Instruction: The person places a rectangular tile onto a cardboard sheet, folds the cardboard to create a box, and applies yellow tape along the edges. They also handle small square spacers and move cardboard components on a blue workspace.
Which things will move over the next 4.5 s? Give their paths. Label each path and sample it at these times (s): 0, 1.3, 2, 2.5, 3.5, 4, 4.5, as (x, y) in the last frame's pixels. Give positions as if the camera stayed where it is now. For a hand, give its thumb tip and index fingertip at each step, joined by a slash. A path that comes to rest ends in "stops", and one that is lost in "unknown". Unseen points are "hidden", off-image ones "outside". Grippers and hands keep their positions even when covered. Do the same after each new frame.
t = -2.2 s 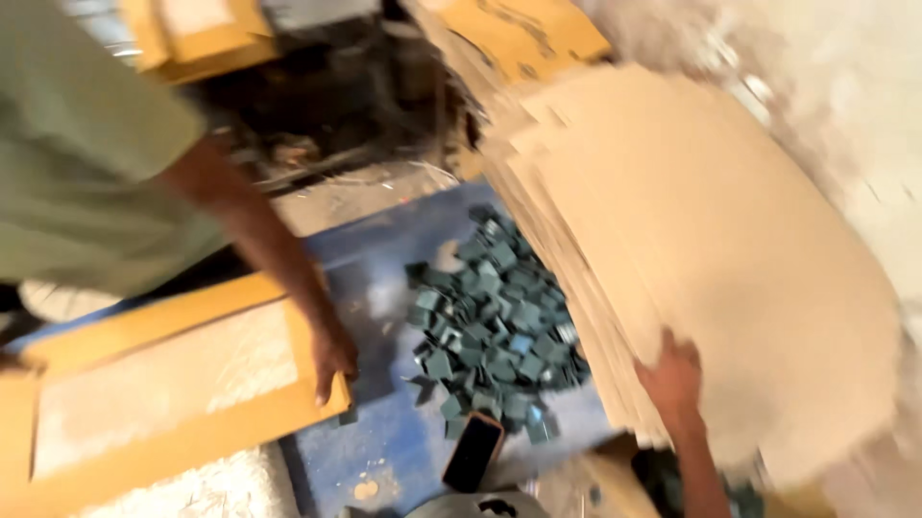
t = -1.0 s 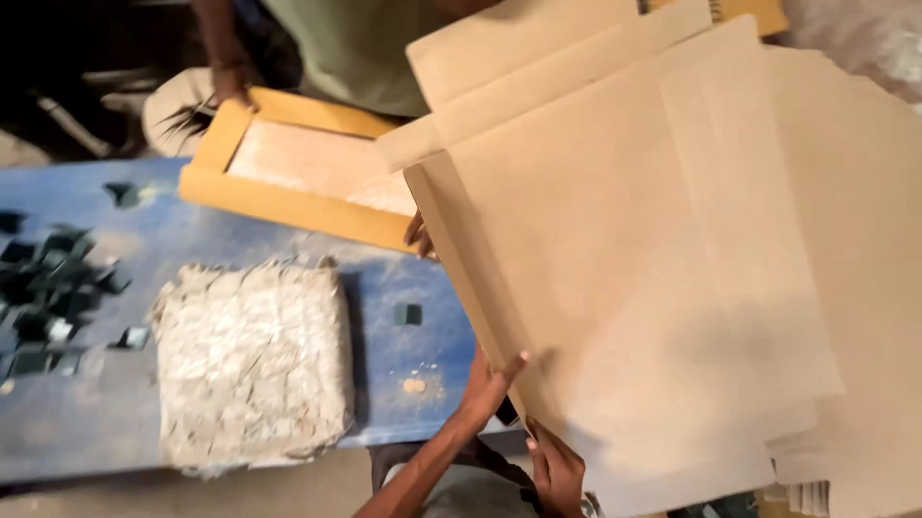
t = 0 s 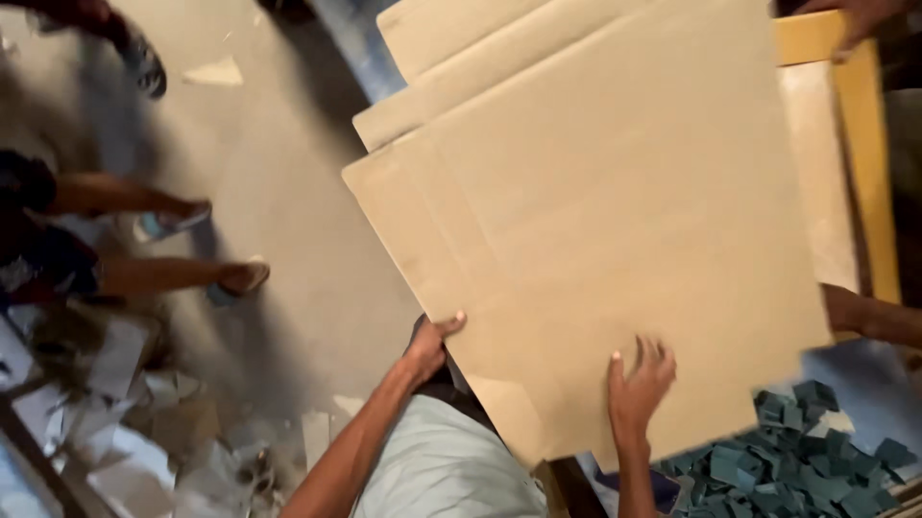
cardboard box blank with yellow outer side: (591, 216) (526, 127) (585, 165) (646, 208) (632, 250) (594, 264) (578, 269)
dark green plastic corner protector: hidden hidden hidden hidden (786, 470) (732, 427) (702, 409)
left hand: (467, 313)/(465, 302) (454, 230)/(424, 222) (460, 229)/(415, 208) (549, 394)/(535, 337) (545, 407)/(552, 353) (557, 396)/(553, 345) (561, 391)/(556, 344)
right hand: (616, 355)/(642, 335) (478, 310)/(523, 261) (559, 378)/(563, 363) (710, 450)/(702, 446) (780, 463)/(784, 463) (742, 423)/(739, 422) (706, 405)/(704, 399)

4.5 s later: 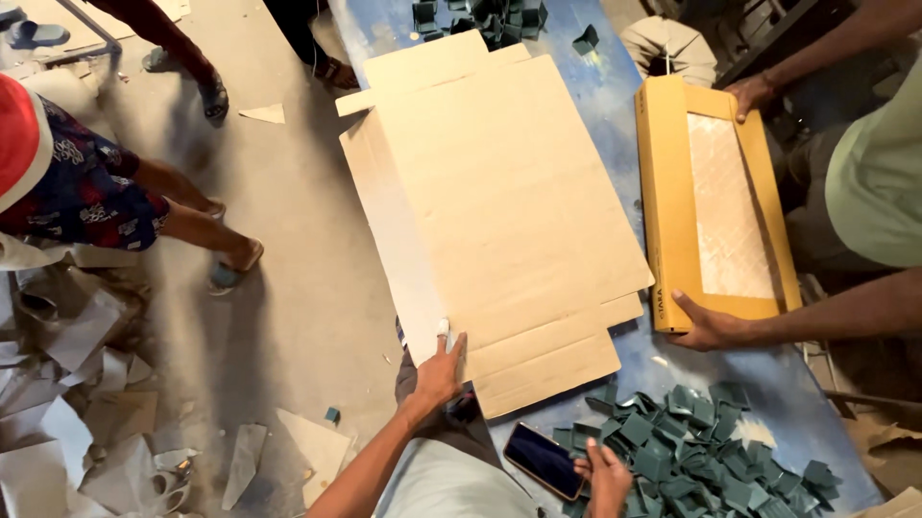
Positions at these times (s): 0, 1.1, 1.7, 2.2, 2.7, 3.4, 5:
cardboard box blank with yellow outer side: (490, 223) (506, 205) (506, 205) (506, 205) (441, 182) (467, 173) (482, 215)
dark green plastic corner protector: hidden (556, 422) (529, 427) (465, 402) (402, 300) (430, 244) hidden
dark green plastic corner protector: (588, 449) (562, 422) (546, 430) (490, 404) (567, 334) (544, 348) hidden
left hand: (456, 383)/(461, 331) (548, 461)/(555, 408) (532, 433)/(529, 414) (463, 411)/(466, 391) (400, 298)/(395, 295) (428, 241)/(425, 240) (376, 450)/(370, 423)
right hand: (591, 440)/(591, 441) (567, 423)/(560, 428) (547, 432)/(537, 431) (493, 410)/(485, 411) (565, 337)/(568, 344) (542, 353)/(540, 357) unknown

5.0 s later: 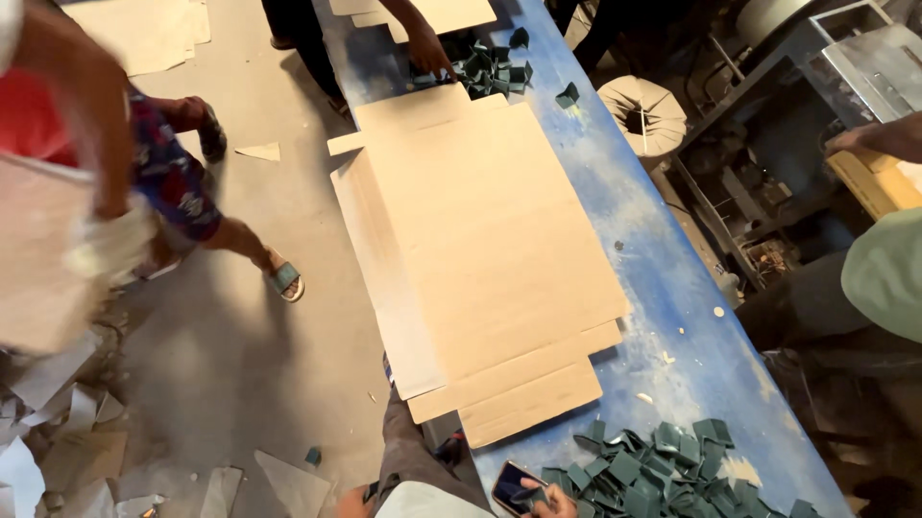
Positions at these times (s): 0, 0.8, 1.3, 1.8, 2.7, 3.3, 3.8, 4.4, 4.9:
dark green plastic corner protector: hidden hidden (350, 466) (346, 413) (354, 399) (338, 194) (352, 89) (368, 118) (374, 106)
dark green plastic corner protector: hidden (503, 502) (499, 498) (493, 490) (465, 377) (472, 336) (458, 360) (452, 381) (450, 341)
left hand: (378, 498)/(372, 469) (362, 481)/(355, 478) (356, 467)/(347, 460) (350, 404)/(345, 406) (349, 404)/(357, 389) (340, 189)/(333, 203) (358, 90)/(346, 102) (372, 112)/(355, 130) (378, 101)/(357, 122)

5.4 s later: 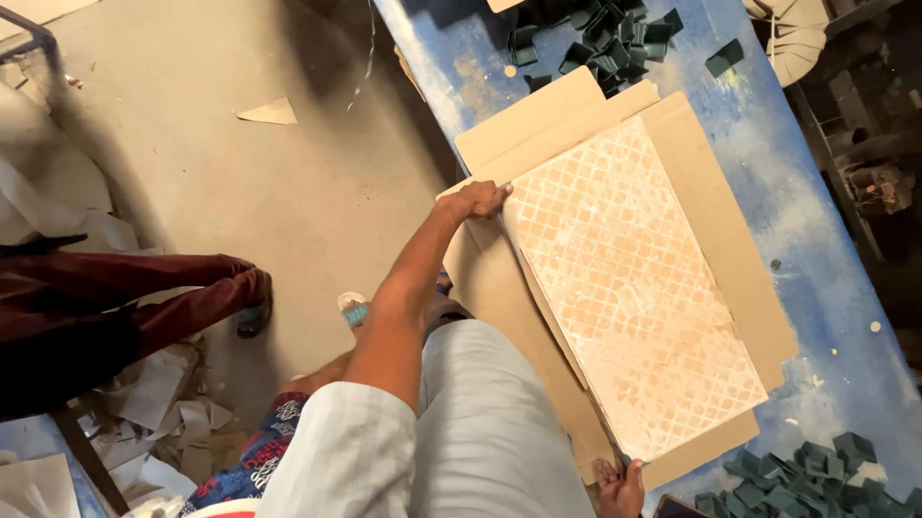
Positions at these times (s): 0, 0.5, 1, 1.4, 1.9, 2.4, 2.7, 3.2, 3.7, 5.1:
cardboard box blank with yellow outer side: (622, 288) (622, 288) (622, 288) (610, 298) (596, 298) (567, 267) (574, 256) (564, 256) (575, 259) (579, 266)
dark green plastic corner protector: (504, 190) (505, 193) (499, 193) (495, 194) (489, 195) (459, 186) (460, 179) (445, 163) (475, 156) (473, 166)
dark green plastic corner protector: (628, 460) (632, 464) (626, 463) (608, 466) (600, 459) (582, 445) (590, 441) (576, 435) (570, 435) (582, 422)
left hand: (512, 187)/(490, 207) (509, 187)/(490, 205) (504, 192)/(487, 198) (491, 199)/(472, 176) (486, 201)/(452, 171) (459, 194)/(429, 160) (458, 189)/(429, 158) (447, 176)/(420, 154) (476, 166)/(454, 143) (469, 174)/(456, 160)
right hand: (640, 460)/(627, 449) (648, 460)/(618, 447) (637, 462)/(626, 454) (613, 468)/(607, 456) (605, 462)/(600, 461) (588, 458)/(587, 451) (594, 451)/(593, 444) (578, 445)/(579, 442) (573, 442)/(574, 443) (587, 432)/(597, 429)

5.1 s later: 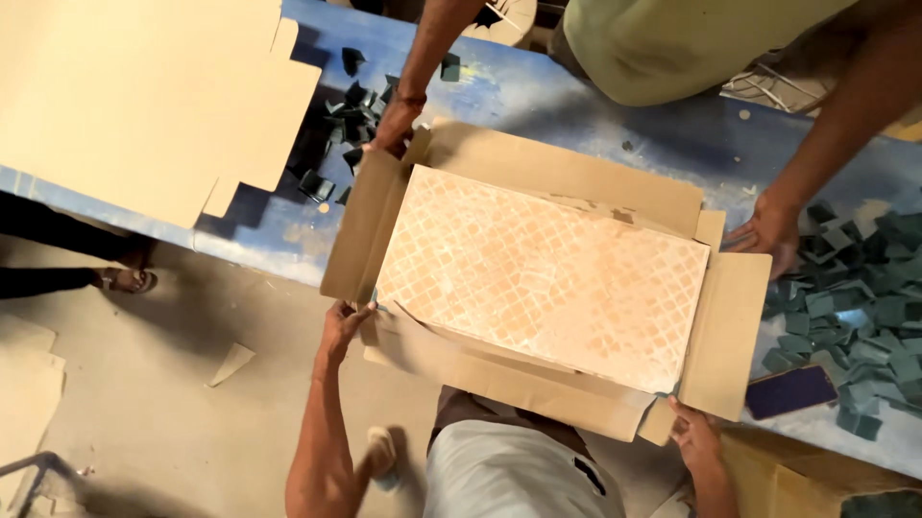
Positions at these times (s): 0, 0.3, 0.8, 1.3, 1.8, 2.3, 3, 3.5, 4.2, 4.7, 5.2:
cardboard box blank with yellow outer side: (536, 281) (544, 272) (534, 264) (545, 243) (530, 281) (534, 264) outside outside outside outside hidden
flat brown cardboard box blank: hidden hidden hidden hidden hidden hidden outside outside outside outside (617, 344)
rectangular beige patterned tiles: (542, 278) (542, 278) (542, 278) (542, 278) (523, 280) (526, 256) outside outside outside hidden hidden
dark green plastic corner protector: (667, 394) (694, 400) hidden hidden hidden hidden hidden hidden hidden hidden hidden
left hand: (373, 306)/(364, 304) (403, 302)/(394, 271) (423, 285)/(412, 282) (419, 279)/(413, 292) (410, 290)/(397, 287) (434, 322)/(427, 298) (532, 336)/(555, 317) (610, 378)/(612, 338) (633, 412)/(615, 378) outside/(903, 421) (541, 440)/(555, 437)
right hand: (675, 400)/(688, 389) (687, 392)/(692, 388) (689, 385)/(701, 385) (700, 405)/(701, 387) (691, 388)/(687, 396) (691, 404)/(673, 399) outside outside outside outside outside/(646, 487)

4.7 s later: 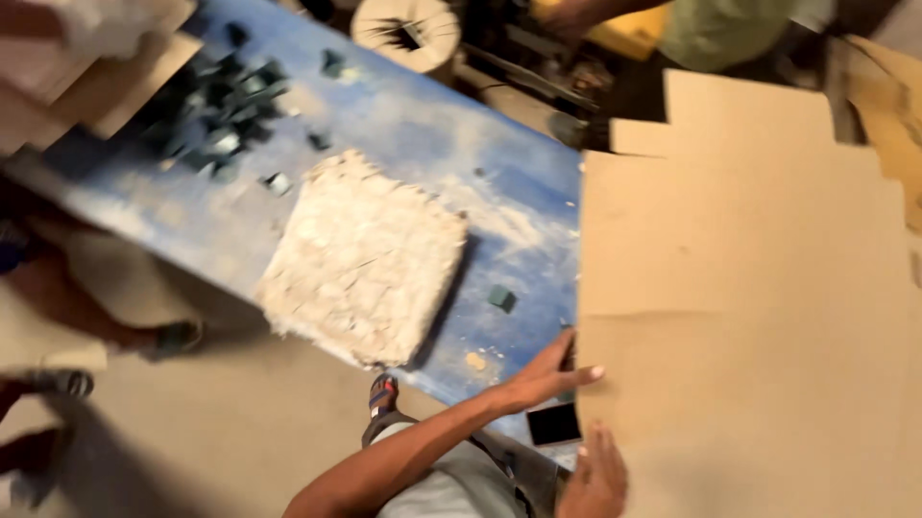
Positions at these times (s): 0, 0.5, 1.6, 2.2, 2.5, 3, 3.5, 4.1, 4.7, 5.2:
flat brown cardboard box blank: (749, 317) (302, 251) (218, 287) (262, 239) (332, 249) (389, 301) stops
dark green plastic corner protector: hidden hidden hidden hidden hidden hidden hidden (530, 424) (520, 447) (488, 449)
dark green plastic corner protector: hidden hidden hidden hidden hidden hidden (544, 405) (541, 423) (545, 453) (547, 437)
left hand: (590, 367)/(580, 331) (290, 368)/(312, 369) (315, 370)/(291, 400) (304, 351)/(289, 381) (296, 346)/(304, 368) (345, 498)/(348, 475) outside (441, 474)/(428, 448) (506, 450)/(500, 455) (488, 446)/(493, 452)
right hand: (585, 449)/(598, 429) (360, 435)/(364, 400) (341, 411)/(334, 354) (354, 399)/(354, 345) (415, 435)/(423, 415) (558, 479)/(559, 471) (537, 406)/(548, 407) (547, 417)/(549, 415) (544, 449)/(553, 441) (547, 438)/(551, 427)

